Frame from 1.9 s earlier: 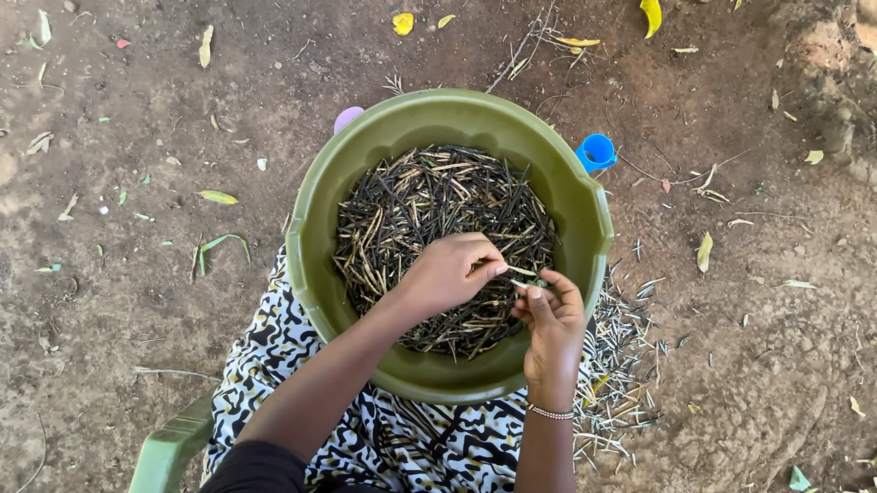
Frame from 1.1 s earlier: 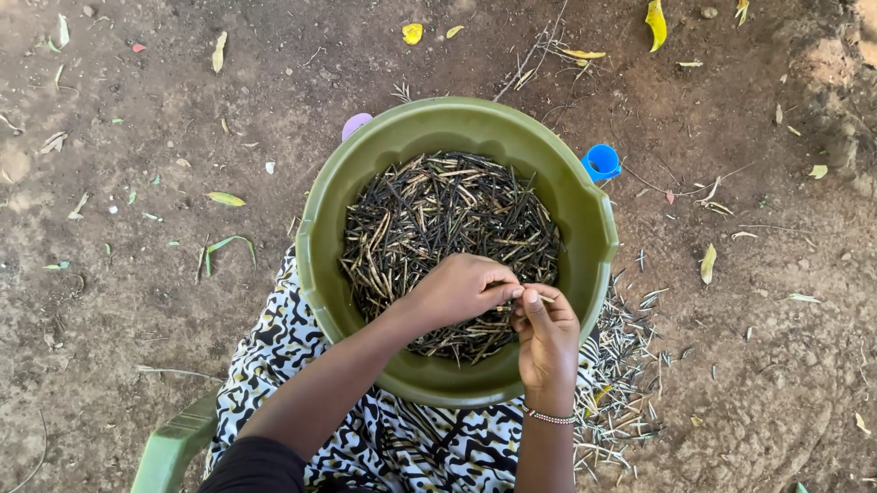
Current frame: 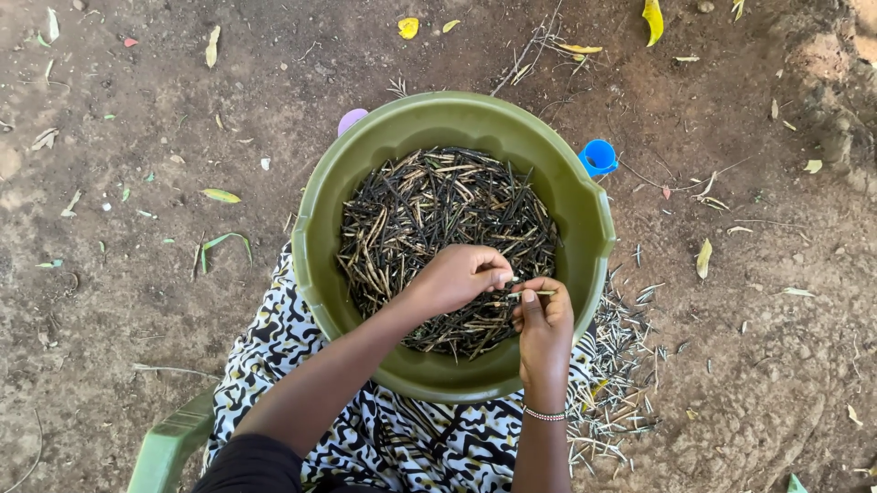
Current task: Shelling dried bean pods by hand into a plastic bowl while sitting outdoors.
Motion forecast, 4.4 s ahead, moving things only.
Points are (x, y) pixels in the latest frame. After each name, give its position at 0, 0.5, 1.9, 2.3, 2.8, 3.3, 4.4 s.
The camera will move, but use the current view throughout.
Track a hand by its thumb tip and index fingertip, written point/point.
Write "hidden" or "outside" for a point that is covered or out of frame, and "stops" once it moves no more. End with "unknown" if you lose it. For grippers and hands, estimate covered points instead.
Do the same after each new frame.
left hand: (505, 272)/(508, 280) (511, 279)/(513, 273) (518, 288)/(519, 271) (510, 277)/(513, 265) (512, 279)/(514, 276) (510, 273)/(502, 287) (515, 289)/(516, 268)
right hand: (529, 290)/(526, 284) (533, 289)/(535, 287) (518, 284)/(527, 282) (533, 288)/(525, 283) (519, 292)/(518, 295) (513, 298)/(511, 298) (537, 293)/(533, 294)

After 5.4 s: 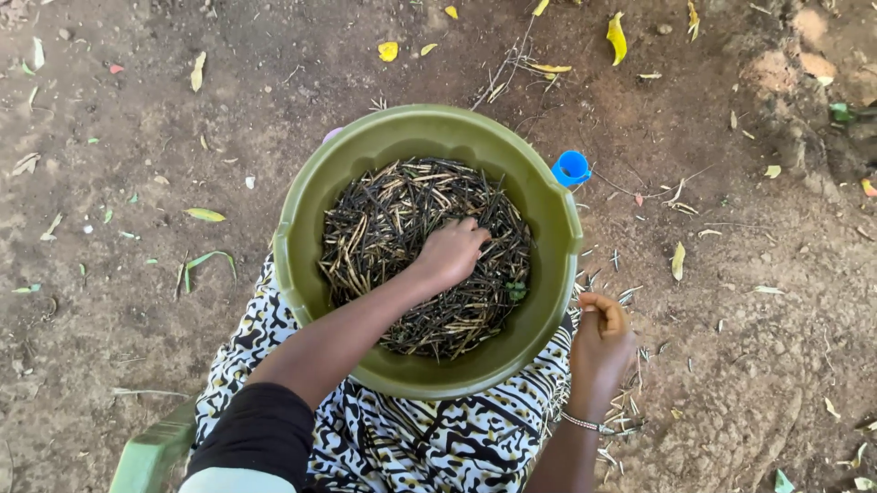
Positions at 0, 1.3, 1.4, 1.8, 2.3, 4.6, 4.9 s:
tan dried bean pod: hidden (464, 221) (460, 228) (477, 288) (486, 291) (483, 301) (490, 295)
left hand: (477, 253)/(481, 242) (459, 226)/(449, 236) (451, 228)/(442, 243) (464, 289)/(469, 284) (470, 299)/(472, 293) (434, 411)/(451, 396) (497, 313)/(487, 261)
right hand: (589, 313)/(577, 300) (448, 330)/(454, 310) (456, 317)/(463, 301) (493, 287)/(485, 280) (496, 286)/(491, 297) (499, 281)/(488, 277) (507, 279)/(479, 279)

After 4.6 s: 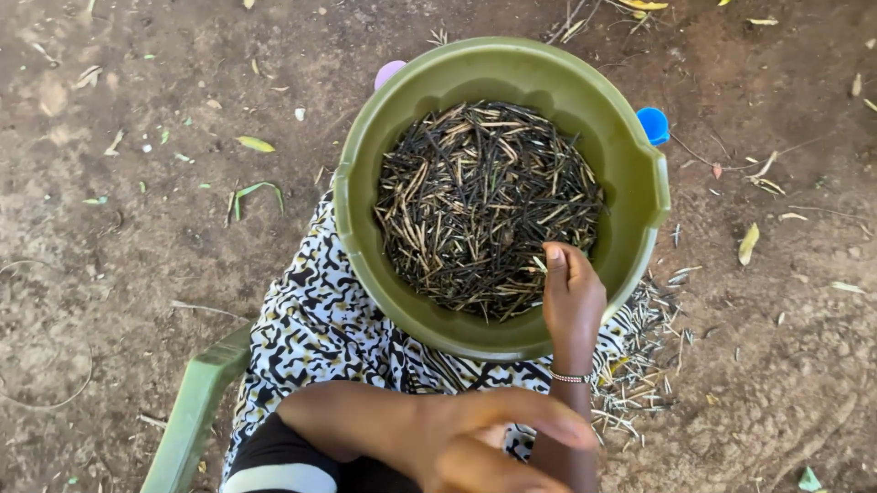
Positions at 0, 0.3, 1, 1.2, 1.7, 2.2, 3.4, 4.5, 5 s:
tan dried bean pod: (540, 263) (551, 258) (561, 241) (546, 233) (506, 239) (505, 235) hidden hidden hidden
dark dried bean pod: hidden hidden hidden hidden hidden hidden hidden (544, 238) (537, 255)
left hand: (467, 362)/(486, 351) (559, 278)/(552, 220) (493, 205)/(507, 201) (501, 214)/(511, 205) (510, 211)/(514, 202) (498, 204)/(506, 197) (690, 449)/(741, 392) (532, 237)/(535, 229) (527, 260)/(528, 261)
right hand: (561, 243)/(548, 237) (572, 242)/(540, 238) (551, 245)/(534, 240) (550, 245)/(529, 244) (510, 253)/(500, 260) (514, 252)/(510, 246) (482, 299)/(491, 271) (550, 245)/(549, 228) (558, 247)/(542, 241)

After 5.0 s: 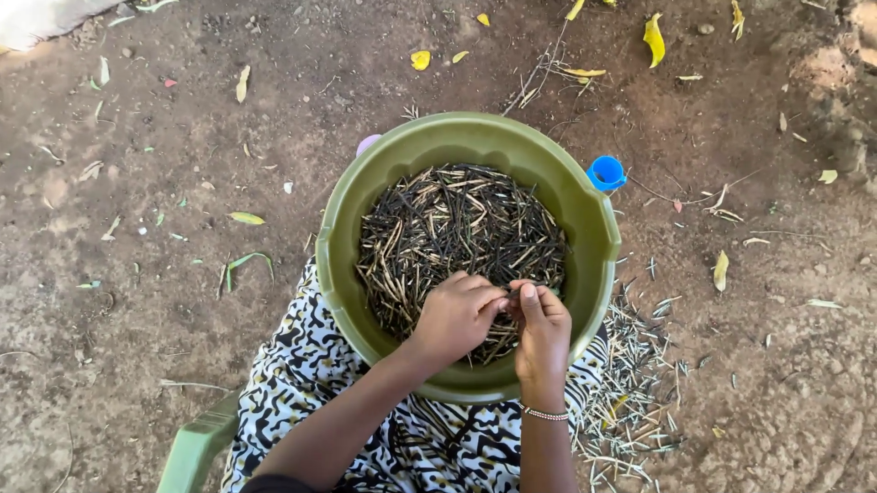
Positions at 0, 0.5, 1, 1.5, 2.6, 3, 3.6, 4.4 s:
dark dried bean pod: (511, 294) (510, 300) (509, 305) (511, 299) (522, 286) (521, 277) (525, 285) hidden
right hand: (530, 285)/(515, 281) (527, 285)/(511, 291) (528, 286)/(511, 296) (523, 280)/(513, 285) (543, 283)/(533, 277) (530, 290)/(527, 273) (524, 286)/(534, 268) (621, 297)/(638, 283)

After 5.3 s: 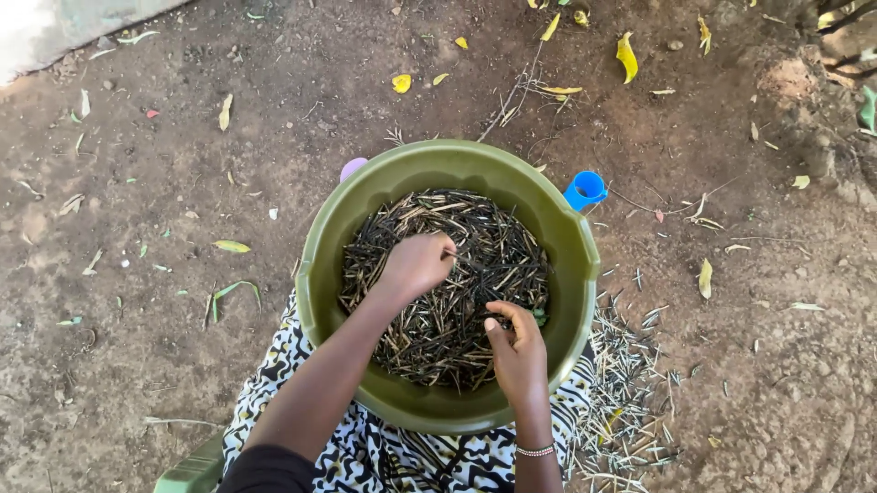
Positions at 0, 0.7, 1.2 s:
dark dried bean pod: (451, 255) (524, 319) (520, 324)
left hand: (455, 257)/(455, 259) (513, 320)/(516, 335) (518, 326)/(518, 324)
right hand: (490, 320)/(489, 303) (541, 313)/(529, 312) (531, 309)/(530, 320)

